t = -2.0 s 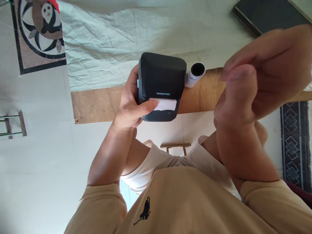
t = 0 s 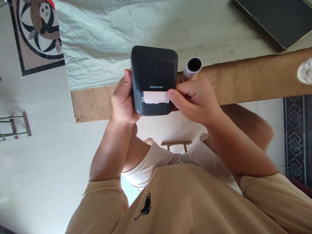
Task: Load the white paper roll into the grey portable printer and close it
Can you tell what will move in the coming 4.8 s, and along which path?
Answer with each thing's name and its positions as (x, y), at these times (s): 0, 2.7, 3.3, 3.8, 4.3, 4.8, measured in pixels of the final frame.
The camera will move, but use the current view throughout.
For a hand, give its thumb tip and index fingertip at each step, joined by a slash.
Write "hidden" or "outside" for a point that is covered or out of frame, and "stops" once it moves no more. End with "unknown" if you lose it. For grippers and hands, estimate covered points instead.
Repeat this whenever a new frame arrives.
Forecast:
grey portable printer: (155, 80) hidden (159, 83) (158, 88) (154, 82) (159, 82)
white paper roll with wide black core: (192, 70) (192, 70) (194, 74) (168, 66) (155, 82) (160, 90)
right hand: (167, 92)/(189, 106) (241, 57)/(245, 18) (192, 84)/(184, 65) (175, 78)/(160, 58) (165, 85)/(161, 91) (190, 81)/(189, 64)

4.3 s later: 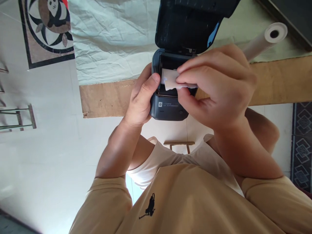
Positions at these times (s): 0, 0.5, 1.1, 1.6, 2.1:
grey portable printer: (172, 78) (177, 78) (177, 83) (175, 84) (176, 74)
white paper roll with wide black core: (173, 78) (177, 87) hidden hidden hidden
left hand: (149, 66)/(168, 70) (166, 105)/(162, 50) (160, 95)/(165, 53) (163, 75)/(167, 58) unknown
right hand: (184, 82)/(177, 88) (216, 78)/(216, 60) (183, 94)/(189, 50) (176, 91)/(182, 55) (182, 84)/(187, 40)

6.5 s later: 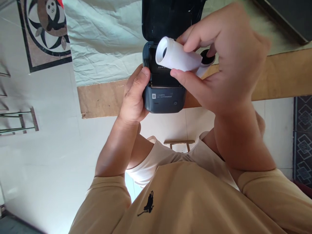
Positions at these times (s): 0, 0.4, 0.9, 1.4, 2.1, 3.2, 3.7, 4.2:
grey portable printer: hidden (161, 80) (162, 79) (162, 80) (163, 77) (167, 77) (165, 78) (165, 75)
white paper roll with narrow core: (178, 57) (169, 62) (171, 64) (170, 68) (160, 73) hidden hidden hidden
right hand: (175, 68)/(185, 59) (168, 73)/(174, 67) (168, 76)/(166, 55) (170, 73)/(170, 70) (173, 76)/(176, 87) (217, 47)/(211, 75) (174, 80)/(189, 106) (172, 79)/(191, 107)

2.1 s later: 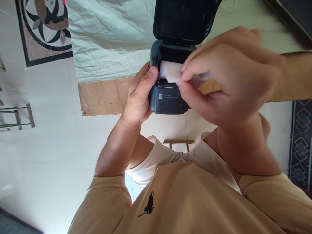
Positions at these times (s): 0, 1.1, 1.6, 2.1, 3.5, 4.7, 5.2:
grey portable printer: (172, 75) (176, 75) (174, 77) (174, 73) (175, 69) (175, 75) (175, 74)
white paper roll with narrow core: (172, 71) hidden hidden hidden (177, 74) hidden (248, 42)
left hand: (150, 58)/(165, 75) (170, 97)/(166, 50) (156, 75)/(169, 66) (145, 56)/(167, 48) (148, 60)/(169, 58) (145, 68)/(166, 69) (141, 68)/(166, 67)
right hand: (185, 75)/(186, 86) (236, 45)/(224, 75) (183, 79)/(196, 106) (181, 78)/(198, 108) (209, 74)/(200, 45) unknown

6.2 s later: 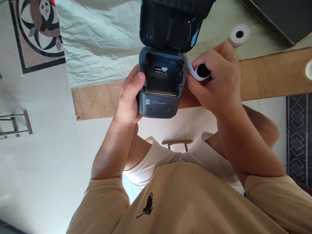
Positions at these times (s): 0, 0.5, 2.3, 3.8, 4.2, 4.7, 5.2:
grey portable printer: (161, 77) (162, 77) (160, 84) (161, 74) (162, 74) (163, 81) (162, 85)
white paper roll with wide black core: (199, 71) (201, 79) (180, 67) (162, 82) (162, 82) hidden hidden
left hand: (126, 72)/(153, 69) (125, 73)/(155, 67) (140, 75)/(155, 72) (153, 98)/(148, 53) (152, 100)/(147, 54) (144, 93)/(145, 54) (147, 84)/(155, 65)
right hand: (190, 76)/(194, 76) (192, 82)/(195, 61) (175, 82)/(178, 63) (206, 72)/(224, 3) (209, 63)/(210, 1) (174, 82)/(172, 50) (165, 91)/(169, 60)

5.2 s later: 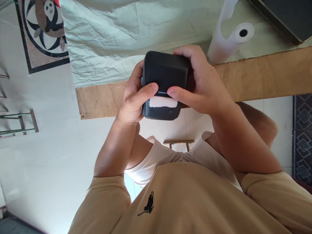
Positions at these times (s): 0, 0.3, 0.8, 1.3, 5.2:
grey portable printer: (164, 84) (164, 77) stops
left hand: (149, 84)/(157, 65) (132, 73)/(156, 58) (131, 61)/(156, 64) (119, 66)/(150, 74) (121, 63)/(157, 66)
right hand: (167, 91)/(171, 59) (170, 89)/(172, 45) (169, 94)/(169, 37) (167, 98)/(168, 39) (226, 58)/(230, 34)

